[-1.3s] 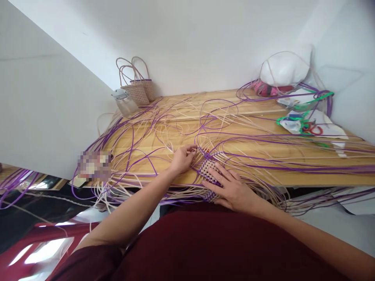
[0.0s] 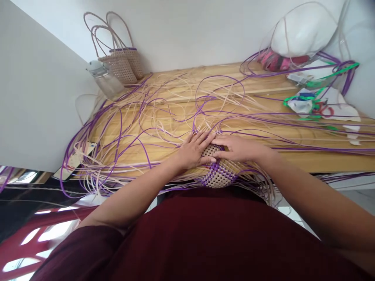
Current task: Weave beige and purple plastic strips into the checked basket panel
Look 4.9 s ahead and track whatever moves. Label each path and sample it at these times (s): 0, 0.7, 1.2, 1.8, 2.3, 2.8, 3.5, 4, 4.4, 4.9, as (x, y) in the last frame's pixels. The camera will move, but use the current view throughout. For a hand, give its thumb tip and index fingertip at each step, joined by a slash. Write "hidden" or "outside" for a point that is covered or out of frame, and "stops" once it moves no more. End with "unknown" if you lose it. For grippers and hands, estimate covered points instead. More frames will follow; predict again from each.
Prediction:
checked woven basket panel: (217, 168) (212, 154) (210, 151) (209, 152) (209, 151) (209, 150) (208, 148) (206, 148) (208, 144) (208, 145)
left hand: (216, 162)/(214, 135) (211, 159)/(211, 140) (189, 136)/(188, 126) (194, 127)/(192, 134) (192, 136)/(194, 136) (199, 132)/(194, 136) (201, 124)/(195, 134) (197, 124)/(191, 133) (193, 133)/(192, 133) (192, 131)/(193, 132)
right hand: (214, 156)/(206, 145) (221, 164)/(210, 150) (215, 145)/(211, 140) (212, 145)/(207, 141) (212, 145)/(207, 142) (212, 145)/(207, 142) (211, 145)/(202, 137) (205, 143)/(192, 140) (201, 132)/(194, 132) (200, 131)/(195, 129)

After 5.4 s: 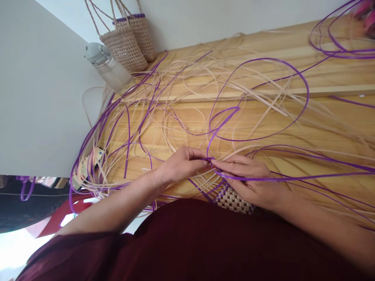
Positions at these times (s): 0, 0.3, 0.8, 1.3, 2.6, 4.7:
long purple plastic strip: (226, 120) (228, 119) (264, 138) (281, 156) (268, 146) hidden
left hand: (212, 164)/(214, 166) (214, 152)/(213, 164) (221, 145)/(212, 165) (222, 163)/(224, 157) (219, 156)/(213, 160) (218, 163)/(226, 149)
right hand: (226, 174)/(213, 164) (223, 171)/(217, 163) (231, 175)/(234, 179) (233, 154)/(226, 153) (223, 155)/(224, 160) unknown

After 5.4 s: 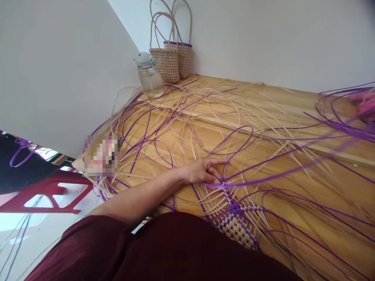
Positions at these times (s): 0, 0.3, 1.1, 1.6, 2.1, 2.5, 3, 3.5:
checked woven basket panel: (237, 222) (237, 224) (237, 227) (237, 227) (233, 227) (237, 227) (243, 228) (239, 229)
long purple plastic strip: hidden (281, 178) (268, 163) stops
left hand: (223, 186)/(229, 162) (220, 190)/(229, 167) (129, 112)/(124, 108) (222, 168)/(223, 166) (227, 189)/(231, 181) (234, 172)/(237, 173) (246, 177)/(237, 167) (231, 190)/(225, 184)

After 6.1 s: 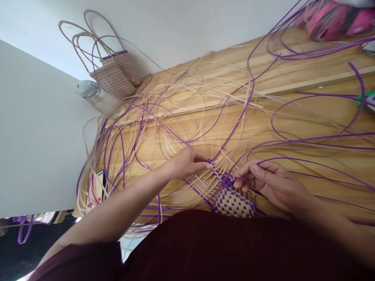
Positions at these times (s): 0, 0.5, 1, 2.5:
left hand: (217, 170)/(213, 173) (219, 164)/(212, 166) (224, 166)/(223, 173) (226, 170)/(223, 172)
right hand: (250, 168)/(241, 175) (245, 164)/(238, 171) (245, 163)/(237, 170) (348, 124)/(326, 133)

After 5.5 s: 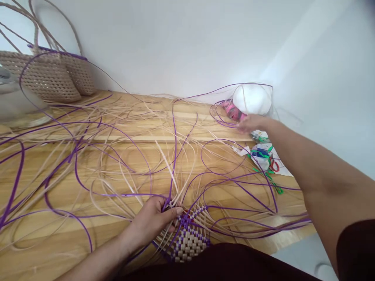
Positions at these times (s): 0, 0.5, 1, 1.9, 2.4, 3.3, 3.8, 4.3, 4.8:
checked woven basket panel: (189, 237) (190, 240) (190, 243) (188, 249) (188, 246) (182, 247) (184, 246) (188, 244) (189, 245)
long beige plastic strip: hidden hidden hidden (187, 199) (186, 201) (186, 217) (183, 226) (201, 226) (201, 232)
left hand: (186, 210)/(182, 214) (187, 217)/(182, 214) (185, 220)/(181, 216) (185, 222)/(180, 216) (185, 219)/(180, 214) (187, 223)/(183, 215) (181, 223)/(181, 218) stops
right hand: (234, 125)/(240, 129) (247, 148)/(249, 150) unknown

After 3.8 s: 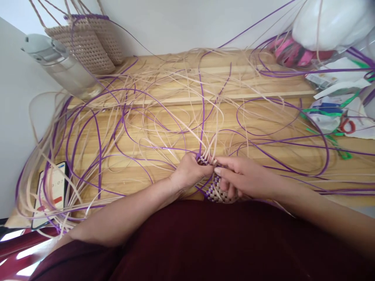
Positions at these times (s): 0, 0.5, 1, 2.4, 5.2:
long beige plastic strip: (218, 172) (236, 174) (236, 177) (218, 172) hidden
left hand: (216, 170)/(215, 166) (217, 170)/(214, 165) (217, 170)/(215, 165) (225, 166)/(218, 167) (221, 172)/(216, 170)
right hand: (215, 171)/(211, 173) (219, 157)/(212, 162) (214, 159)/(214, 164) (223, 163)/(221, 163) unknown

